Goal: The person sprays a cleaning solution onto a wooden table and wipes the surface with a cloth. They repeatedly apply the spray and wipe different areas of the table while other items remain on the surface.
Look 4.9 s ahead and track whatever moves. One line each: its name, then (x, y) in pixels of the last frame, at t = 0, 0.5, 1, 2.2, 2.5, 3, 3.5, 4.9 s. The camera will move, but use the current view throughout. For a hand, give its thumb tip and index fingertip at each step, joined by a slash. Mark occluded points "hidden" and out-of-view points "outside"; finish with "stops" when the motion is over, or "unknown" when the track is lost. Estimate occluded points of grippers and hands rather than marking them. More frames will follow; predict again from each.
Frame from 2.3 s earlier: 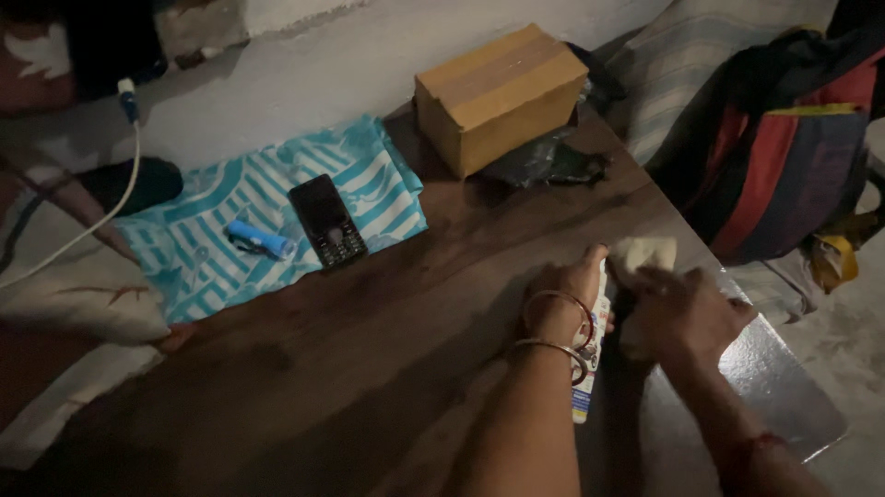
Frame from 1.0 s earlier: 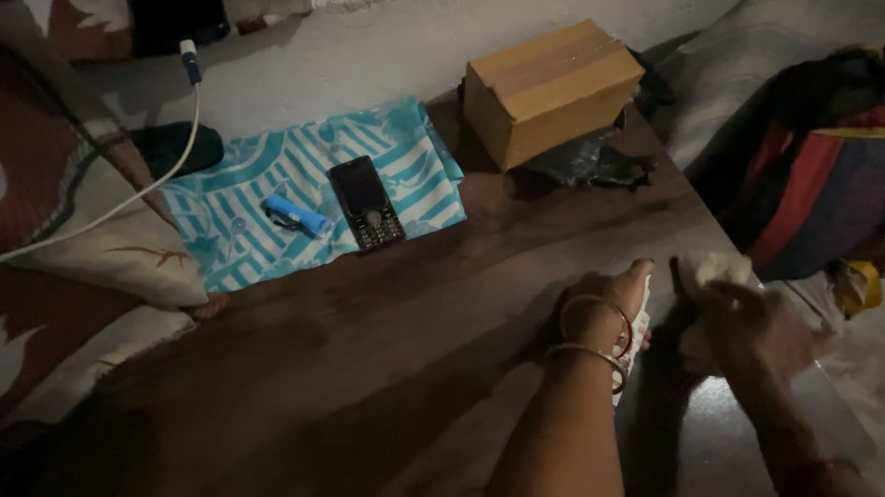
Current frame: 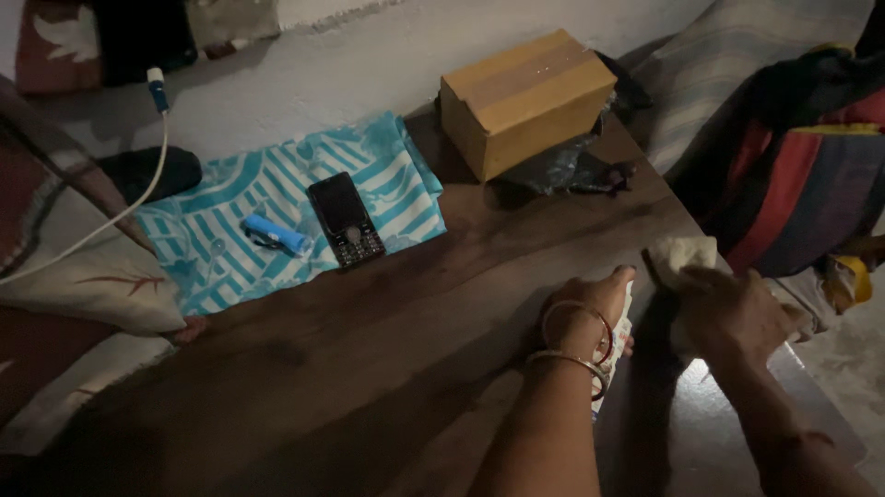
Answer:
white spray bottle with purple and yellow label: (617, 338) (622, 340) (608, 343) (531, 354) (533, 348) (532, 347) (532, 357) (519, 356)
cream wiping cloth: (683, 264) (670, 268) (644, 280) (567, 265) (562, 285) (585, 295) (602, 296) (625, 265)
left hand: (631, 269)/(619, 311) (631, 271)/(618, 311) (626, 273)/(594, 302) (529, 292)/(536, 328) (538, 269)/(517, 290) (534, 281)/(532, 314) (539, 283)/(544, 319) (605, 324)/(648, 264)
right hand: (691, 292)/(686, 281) (678, 323)/(662, 291) (642, 327)/(644, 304) (590, 299)/(581, 282) (575, 316)/(565, 296) (596, 317)/(589, 306) (619, 322)/(608, 314) (643, 303)/(648, 290)

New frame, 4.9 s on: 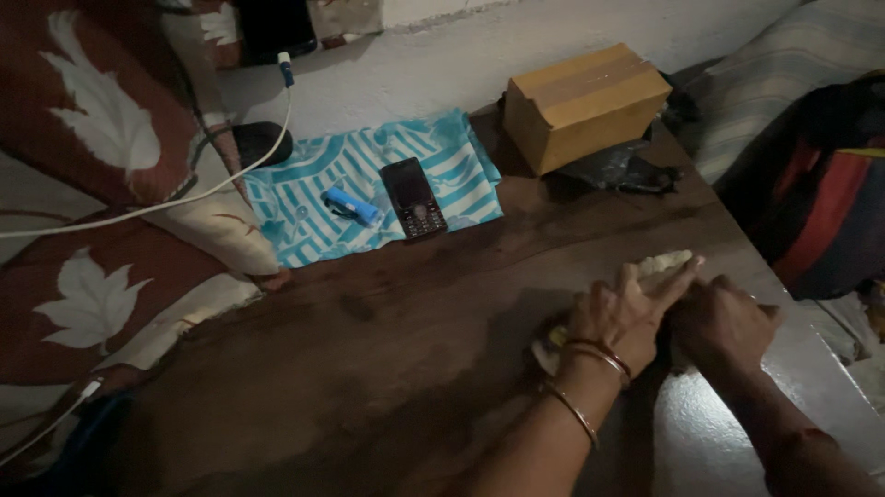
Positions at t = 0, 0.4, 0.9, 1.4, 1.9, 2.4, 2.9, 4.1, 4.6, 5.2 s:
white spray bottle with purple and yellow label: (560, 338) (551, 347) (549, 333) (545, 339) (546, 339) (550, 344) (686, 256) (634, 259) (625, 257) (635, 254)
cream wiping cloth: (665, 269) (677, 274) (674, 260) (667, 280) (667, 281) (660, 266) (678, 347) (650, 334) (669, 258) (665, 314)
left hand: (645, 315)/(693, 261) (627, 348)/(672, 287) (626, 328)/(648, 263) (615, 318)/(627, 257) (616, 319)/(639, 258) (637, 329)/(663, 253) (694, 277)/(707, 191) (625, 291)/(597, 253) (619, 287)/(579, 256) (624, 290)/(583, 250)
right hand: (681, 305)/(686, 295) (688, 303)/(683, 281) (681, 293)/(679, 278) (681, 309)/(671, 298) (679, 311)/(672, 305) (676, 307)/(670, 299) (691, 295)/(695, 292) (655, 295)/(646, 285) (672, 280)/(674, 269) (663, 277)/(676, 275)

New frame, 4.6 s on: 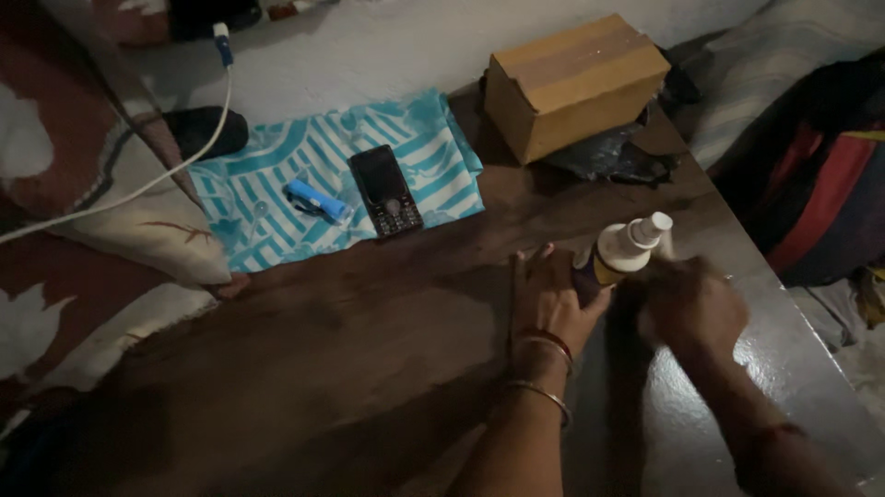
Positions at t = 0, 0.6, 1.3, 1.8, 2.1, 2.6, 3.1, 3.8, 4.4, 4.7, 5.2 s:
white spray bottle with purple and yellow label: (615, 255) (625, 251) (622, 251) (622, 253) (617, 253) (619, 254) (624, 255) (625, 255) (620, 257) (576, 259) (565, 299)
cream wiping cloth: (662, 254) (657, 312) (639, 324) (626, 333) (679, 236) (672, 236) (641, 215) (615, 205) (659, 260) (644, 253) (650, 261)
left hand: (609, 287)/(566, 254) (614, 289)/(571, 247) (608, 287)/(571, 245) (610, 289)/(565, 246) (610, 286)/(564, 245) (608, 290)/(565, 250) (612, 289)/(572, 250) (614, 291)/(570, 245) (613, 292)/(568, 249) (589, 289)/(541, 262) (570, 328)/(520, 294)
right hand: (664, 278)/(667, 266) (655, 273)/(669, 271) (633, 283)/(652, 282) (634, 288)/(641, 282) (668, 266)/(674, 259) (663, 270)/(672, 261) (657, 258)/(670, 260) (639, 241)/(645, 222) (660, 290)/(667, 276) (654, 292)/(638, 273) (657, 296)/(646, 279)

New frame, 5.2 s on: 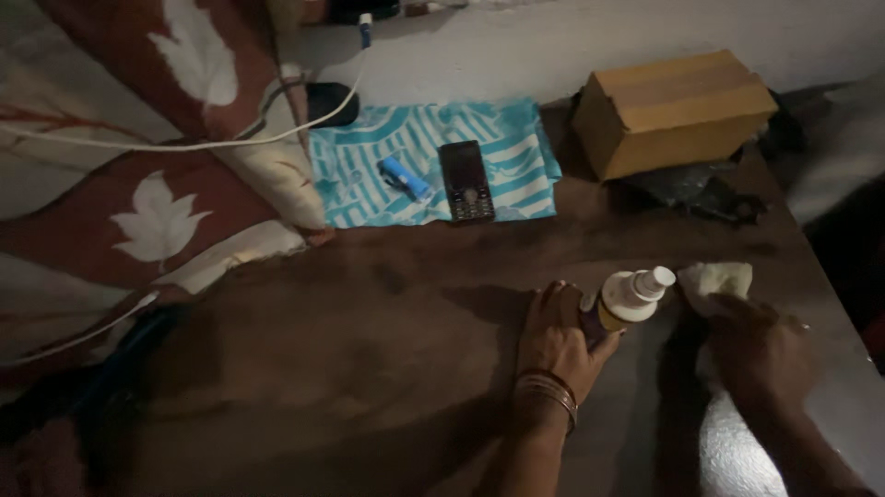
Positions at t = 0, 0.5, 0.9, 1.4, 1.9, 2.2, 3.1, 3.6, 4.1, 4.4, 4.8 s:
white spray bottle with purple and yellow label: (619, 302) (617, 295) (598, 304) (595, 308) (597, 305) (601, 302) (633, 320) (728, 363) (720, 363) (721, 360) (727, 364)
cream wiping cloth: (716, 287) (698, 287) (654, 305) (636, 332) (620, 350) (702, 350) (648, 374) (753, 401) (728, 328) (805, 341) (768, 328)
left hand: (619, 331)/(575, 290) (614, 330)/(565, 286) (599, 334)/(550, 288) (588, 335)/(541, 285) (588, 336)/(541, 283) (586, 332)/(541, 285) (630, 351)/(569, 291) (697, 392)/(656, 334) (692, 394)/(653, 335) (694, 387)/(652, 335) (697, 394)/(653, 332)
right hand: (717, 323)/(708, 305) (700, 321)/(697, 289) (653, 359)/(654, 302) (627, 386)/(639, 328) (616, 402)/(619, 353) (695, 386)/(701, 345) (639, 423)/(646, 381) (719, 419)/(738, 382) (715, 396)/(744, 369) (776, 379)/(804, 360) (747, 413)/(772, 387)

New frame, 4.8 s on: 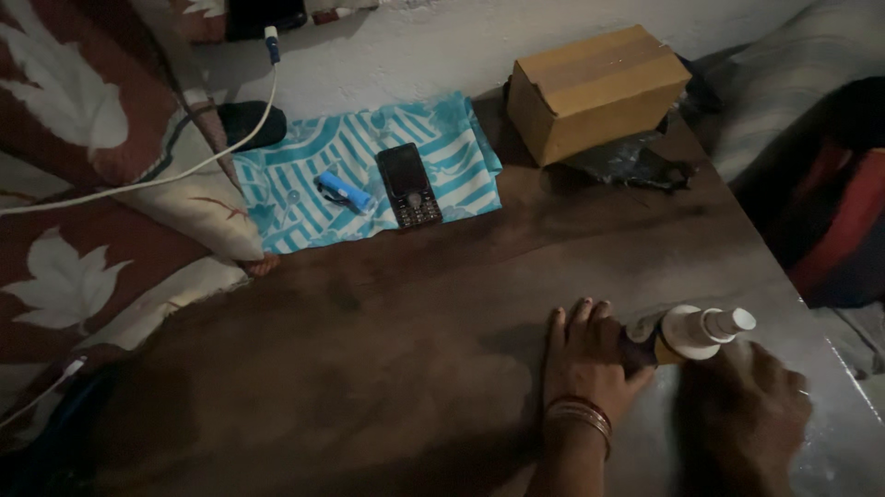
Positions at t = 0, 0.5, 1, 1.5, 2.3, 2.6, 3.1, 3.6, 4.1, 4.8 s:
white spray bottle with purple and yellow label: (678, 335) (680, 336) (679, 336) (681, 343) (672, 332) (630, 307) (587, 300) stops
cream wiping cloth: (710, 293) (664, 285) (681, 261) (774, 310) (650, 293) (655, 266) (634, 257) (665, 270) (694, 281) (746, 311)
left hand: (655, 368)/(607, 315) (652, 368)/(607, 314) (654, 372)/(610, 315) (657, 369)/(610, 322) (639, 355)/(599, 311) (604, 340)/(566, 307) (565, 339)/(524, 299) (564, 339)/(522, 296) (565, 331)/(524, 297) (569, 333)/(524, 287)
right hand: (703, 377)/(722, 348) (660, 340)/(667, 300) (685, 312)/(692, 270) (751, 327)/(807, 342) (657, 337)/(680, 314) (648, 323)/(671, 306) (636, 310)/(646, 299) (649, 306)/(668, 299) (695, 322)/(722, 304) (730, 343)/(752, 324)

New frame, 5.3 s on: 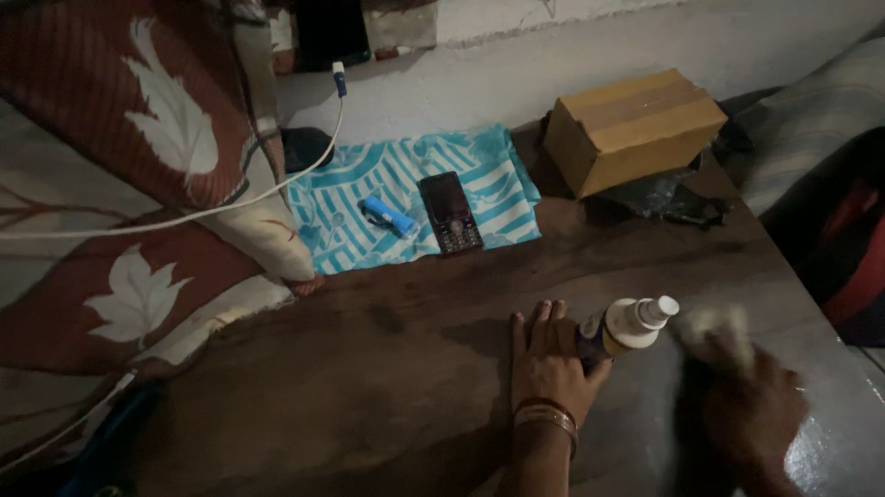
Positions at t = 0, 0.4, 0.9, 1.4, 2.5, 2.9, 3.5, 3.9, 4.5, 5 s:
white spray bottle with purple and yellow label: (621, 327) (624, 329) (624, 335) (631, 340) (448, 347) (446, 337) stops
cream wiping cloth: (715, 334) (668, 343) (710, 323) (726, 314) (505, 287) (513, 308) (513, 296) (528, 325) (521, 309) (499, 282)
left hand: (606, 357)/(565, 315) (613, 362)/(572, 318) (613, 365)/(572, 325) (618, 368)/(570, 325) (459, 365)/(403, 319) (452, 357)/(395, 313) (450, 358)/(395, 320) (452, 358)/(399, 322) (454, 362)/(395, 313) (458, 361)/(396, 312)
right hand: (705, 374)/(717, 341) (667, 386)/(678, 346) (698, 363)/(726, 339) (709, 348)/(730, 321) (531, 331)/(514, 291) (537, 344)/(521, 315) (546, 338)/(516, 301) (541, 364)/(533, 330) (537, 347)/(529, 317) (521, 311)/(505, 290)

